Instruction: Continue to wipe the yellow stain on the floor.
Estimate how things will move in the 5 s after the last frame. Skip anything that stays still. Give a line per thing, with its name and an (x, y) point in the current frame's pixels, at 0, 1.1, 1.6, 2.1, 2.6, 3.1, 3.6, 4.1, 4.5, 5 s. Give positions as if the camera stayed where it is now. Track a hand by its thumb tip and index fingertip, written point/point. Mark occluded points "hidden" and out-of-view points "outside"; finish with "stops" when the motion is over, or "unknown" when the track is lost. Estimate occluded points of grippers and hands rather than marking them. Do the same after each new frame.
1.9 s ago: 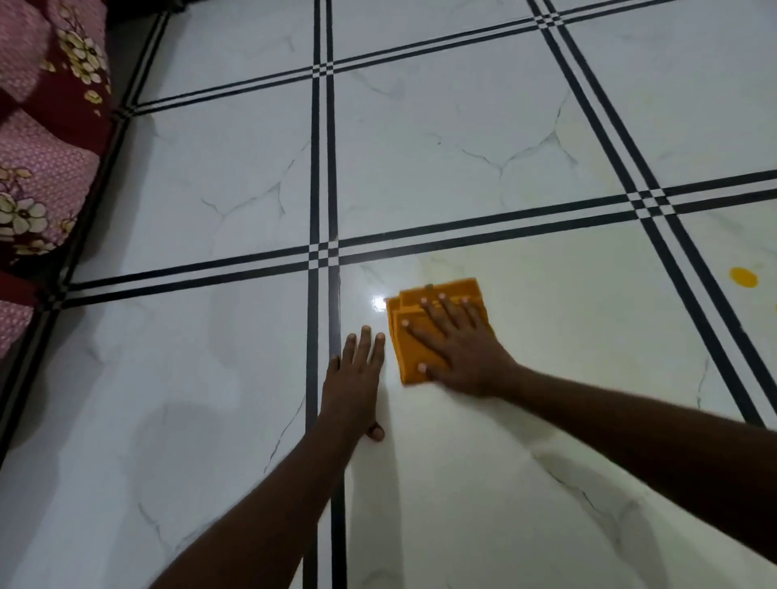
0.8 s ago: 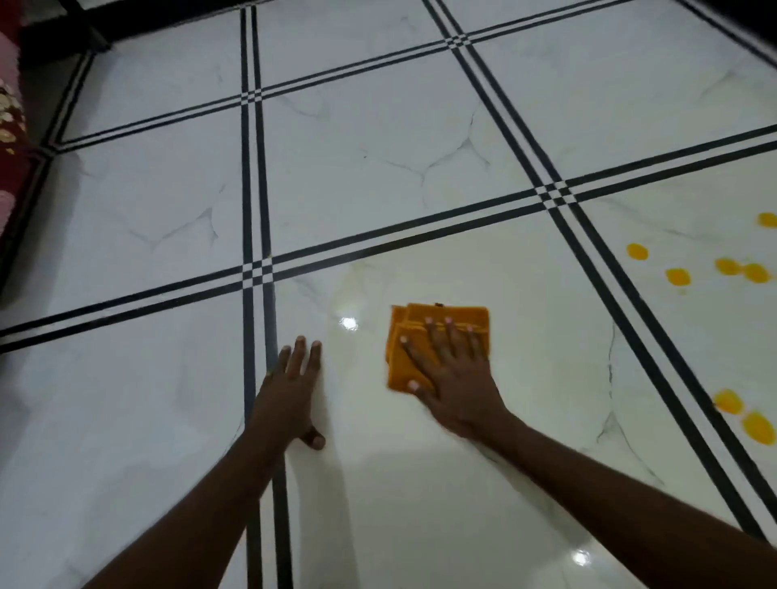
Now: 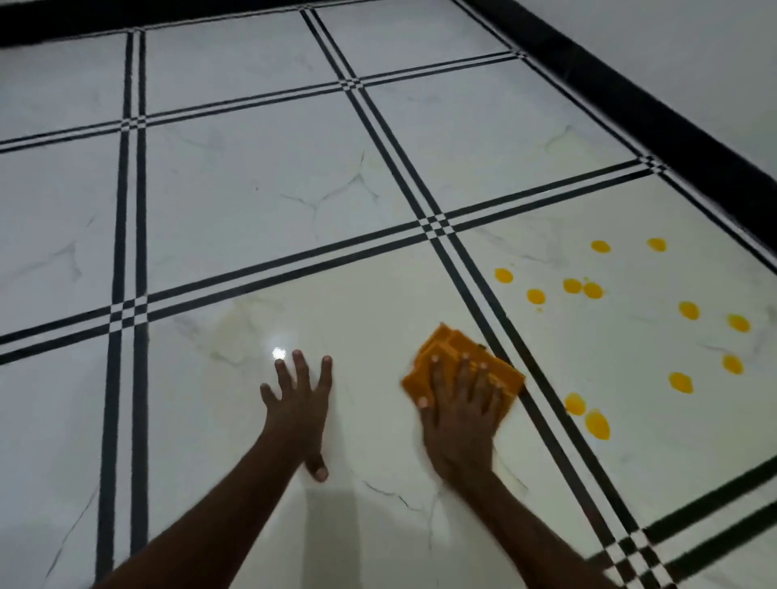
orange rag: (463, 379) (462, 313) (526, 319) (607, 346) (516, 354) (553, 383) (575, 369) (654, 374) (634, 384) (662, 388)
left hand: (332, 477)/(322, 358) (409, 456)/(375, 357) (403, 461)/(377, 361) (428, 465)/(419, 357) (428, 424)/(438, 335) (465, 439)/(478, 345) (462, 423)/(497, 347) (513, 454)/(544, 367) (509, 449)/(543, 368) (518, 438)/(542, 367)
right hand: (430, 394)/(447, 357) (435, 336)/(446, 298) (493, 333)/(512, 307) (567, 351)/(588, 329) (483, 377)/(497, 338) (510, 395)/(534, 358) (539, 378)/(558, 347) (614, 383)/(641, 359) (598, 385)/(619, 360) (709, 418)/(713, 418)

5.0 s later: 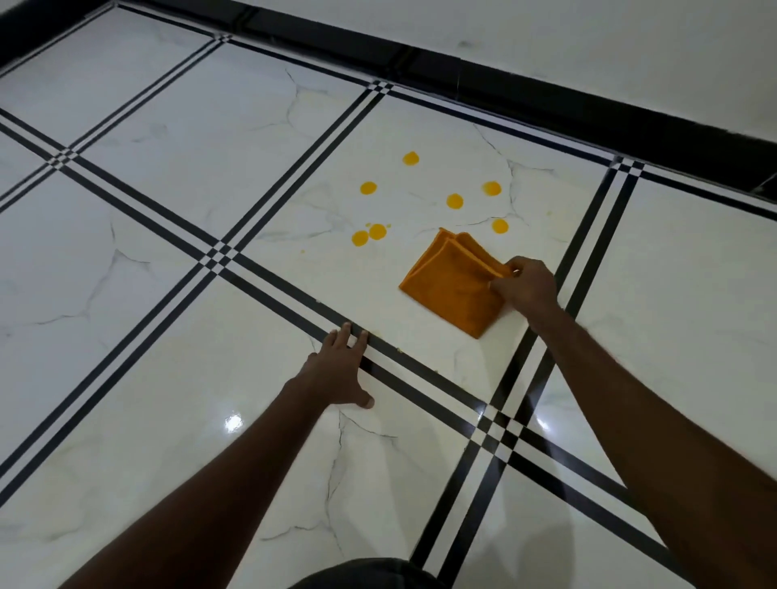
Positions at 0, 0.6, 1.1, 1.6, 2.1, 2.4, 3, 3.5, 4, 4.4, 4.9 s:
orange rag: (456, 282) (497, 310) (509, 279) (515, 310) (486, 265) (540, 197) (447, 155) (428, 145) (418, 168) (463, 233) (406, 265)
left hand: (370, 401)/(364, 327) (371, 376)/(360, 334) (382, 345)/(378, 277) (383, 340)/(392, 265) (376, 319)/(347, 244) (363, 312)/(323, 238) (343, 296)/(309, 224) (346, 298)/(310, 226) (345, 296)/(311, 225) (329, 293)/(310, 225) (303, 339)/(265, 271)
right hand: (494, 284)/(499, 281) (470, 324)/(473, 299) (469, 281)/(483, 258) (486, 326)/(508, 290) (452, 280)/(477, 247) (496, 204)/(529, 191) (410, 166)/(437, 151) (392, 157)/(418, 142) (381, 185)/(404, 169) (429, 248)/(448, 224) (382, 288)/(386, 261)

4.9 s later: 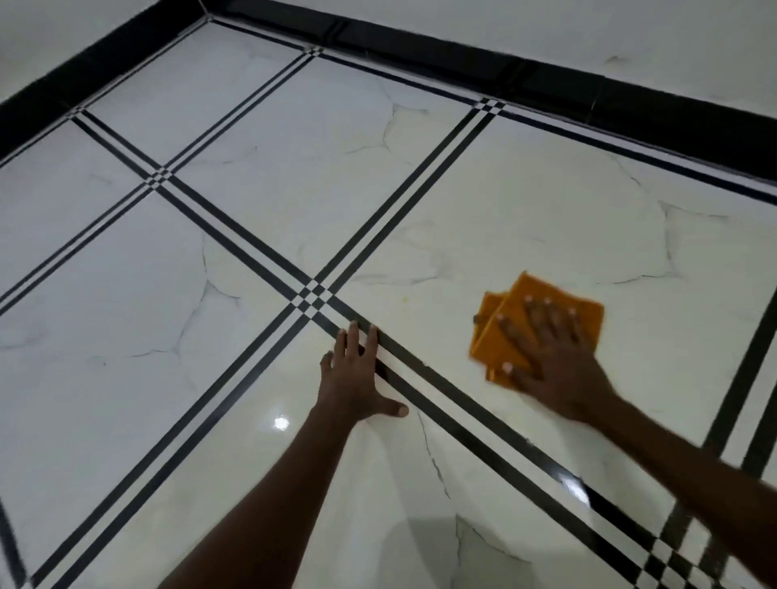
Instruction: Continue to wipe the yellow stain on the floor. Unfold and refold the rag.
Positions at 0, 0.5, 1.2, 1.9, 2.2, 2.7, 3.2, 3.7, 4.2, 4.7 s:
orange rag: (537, 332) (515, 332) (654, 310) (606, 290) (683, 372) (548, 320) hidden hidden hidden hidden
left hand: (410, 410)/(367, 322) (389, 419)/(339, 334) (503, 445)/(473, 341) (491, 443)/(473, 338) (484, 447)/(467, 339) (470, 380)/(453, 345) unknown
right hand: (507, 358)/(506, 320) (485, 365)/(481, 324) (601, 332)/(611, 293) (558, 316)/(584, 283) (633, 400)/(651, 346) (524, 320)/(514, 308) unknown

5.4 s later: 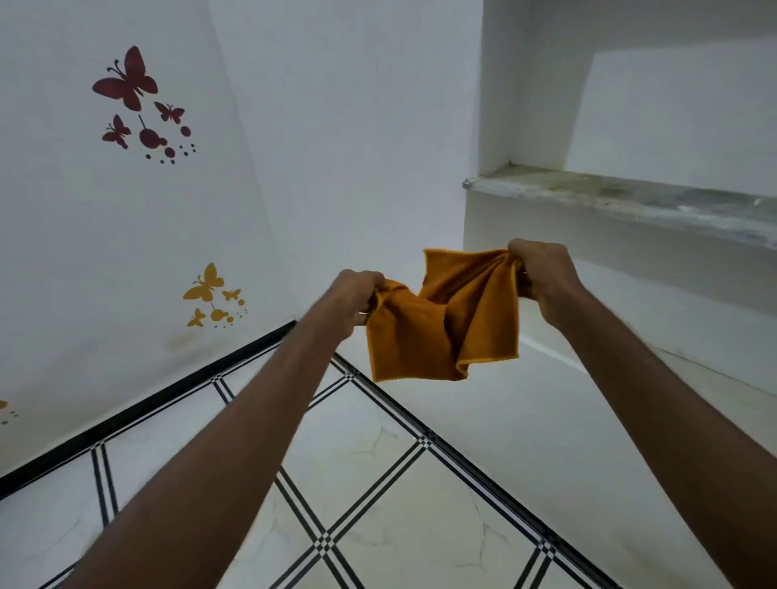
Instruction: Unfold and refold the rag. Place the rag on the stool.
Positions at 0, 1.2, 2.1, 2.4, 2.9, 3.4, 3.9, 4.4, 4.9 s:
orange rag: (447, 318) (391, 285) (424, 310) (431, 315) (499, 278) (555, 387) hidden hidden hidden
left hand: (390, 285)/(391, 291) (287, 241)/(294, 243) (356, 261)/(351, 266) (439, 258)/(434, 269) (479, 201)/(479, 201) (466, 323)/(464, 324) unknown
right hand: (506, 252)/(507, 263) (498, 223)/(508, 215) (499, 254)/(500, 256) (451, 251)/(447, 267) (567, 253)/(519, 280) (588, 370)/(587, 360) unknown

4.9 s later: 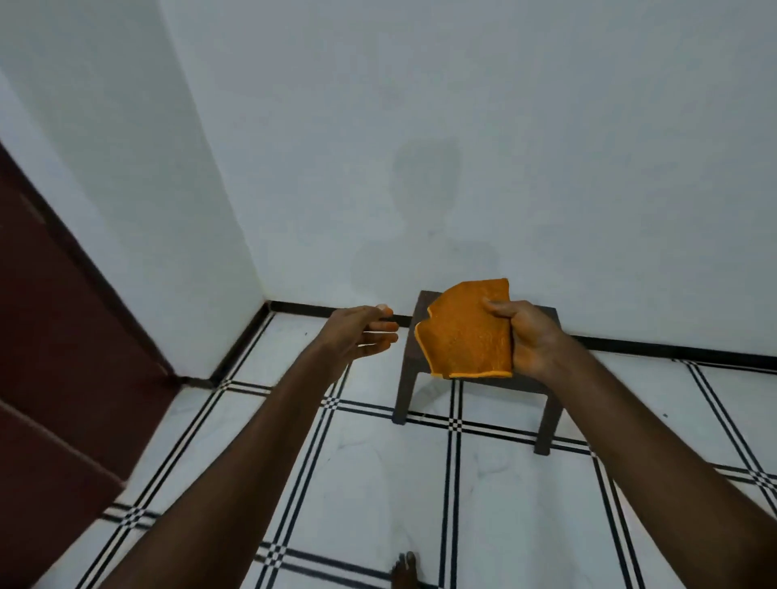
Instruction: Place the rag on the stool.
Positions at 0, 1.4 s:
left hand: (384, 308)/(390, 316) (441, 324)/(439, 328)
right hand: (477, 303)/(476, 307) (478, 335)/(484, 337)

